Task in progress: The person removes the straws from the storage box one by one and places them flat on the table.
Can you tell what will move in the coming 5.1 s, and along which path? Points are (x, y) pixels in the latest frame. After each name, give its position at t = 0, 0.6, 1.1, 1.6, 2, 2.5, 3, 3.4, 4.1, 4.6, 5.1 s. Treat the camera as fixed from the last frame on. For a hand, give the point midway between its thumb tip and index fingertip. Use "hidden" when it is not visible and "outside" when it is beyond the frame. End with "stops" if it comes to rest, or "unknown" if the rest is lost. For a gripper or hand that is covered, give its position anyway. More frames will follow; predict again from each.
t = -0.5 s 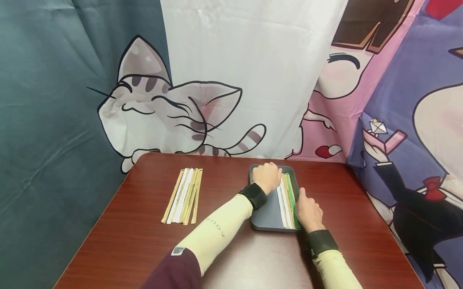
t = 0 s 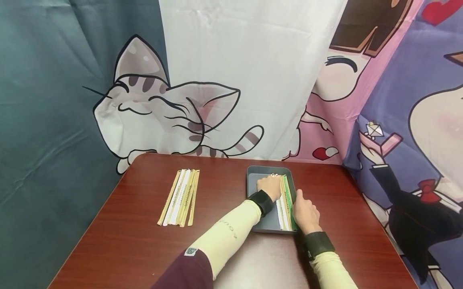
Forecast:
white paper-wrapped straw: (279, 204) (278, 202) (274, 202) (273, 203) (273, 203) (269, 194) (255, 180) (232, 178) (206, 188) (196, 197) (192, 199)
left hand: (272, 188) (270, 193) (272, 194) (272, 196) (271, 196) (268, 185) (253, 172) (230, 169) (204, 178) (196, 188) (190, 190)

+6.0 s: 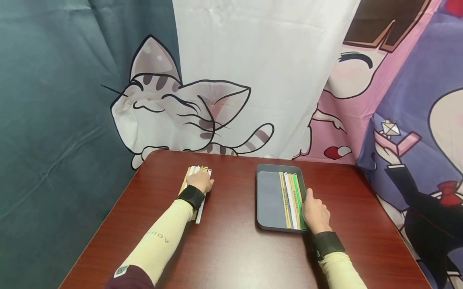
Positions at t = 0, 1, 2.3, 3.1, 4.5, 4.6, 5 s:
tan paper-wrapped straw: (284, 200) (284, 200) (284, 200) (281, 200) (254, 173) (249, 171) (232, 171)
left hand: (204, 179) (260, 158) (281, 192) (279, 195) (251, 169) (246, 167) (230, 166)

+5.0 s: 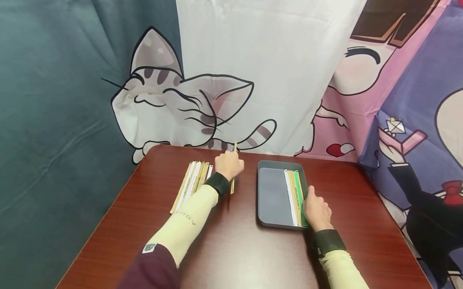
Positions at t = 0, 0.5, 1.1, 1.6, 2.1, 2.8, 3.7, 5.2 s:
tan paper-wrapped straw: (234, 168) (221, 171) (213, 180) (211, 186) stops
left hand: (231, 162) (217, 167) (211, 174) (208, 181) (205, 183) (206, 179) (243, 164) (284, 186)

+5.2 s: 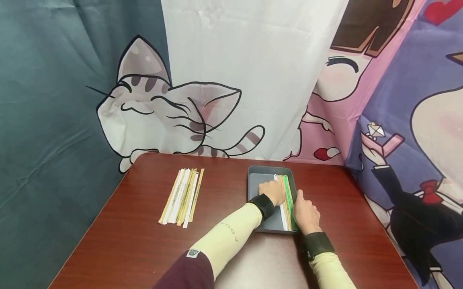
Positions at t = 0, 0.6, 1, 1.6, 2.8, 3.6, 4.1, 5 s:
white paper-wrapped straw: (279, 202) (279, 202) (276, 202) (274, 202) (236, 172) (205, 182) (200, 193) (195, 196)
left hand: (274, 190) (275, 202) (273, 202) (272, 200) (232, 169) (200, 179) (195, 191) (190, 195)

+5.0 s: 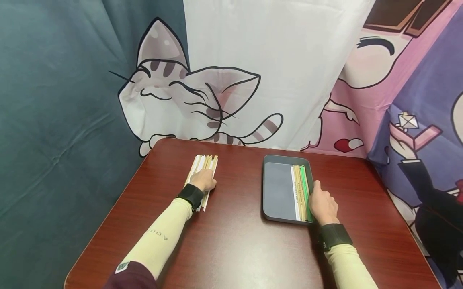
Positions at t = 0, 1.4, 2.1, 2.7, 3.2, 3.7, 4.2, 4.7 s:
wide white paper-wrapped straw: (295, 193) (295, 193) (295, 193) (296, 193) (292, 194) (291, 193) (284, 180) (255, 166)
left hand: (206, 182) (273, 164) (292, 181) (292, 187) (291, 188) (290, 189) (284, 174) (256, 161)

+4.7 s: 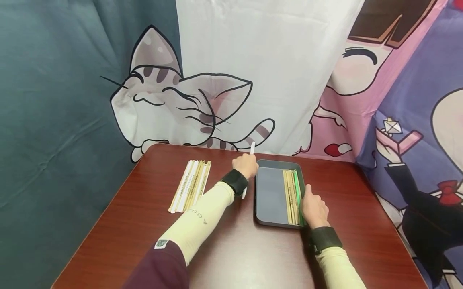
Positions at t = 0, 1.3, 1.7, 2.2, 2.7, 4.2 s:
wide white paper-wrapped straw: (248, 170) (210, 186) (206, 188) stops
left hand: (249, 165) (211, 177) (206, 180) (206, 179) (208, 176) (278, 178)

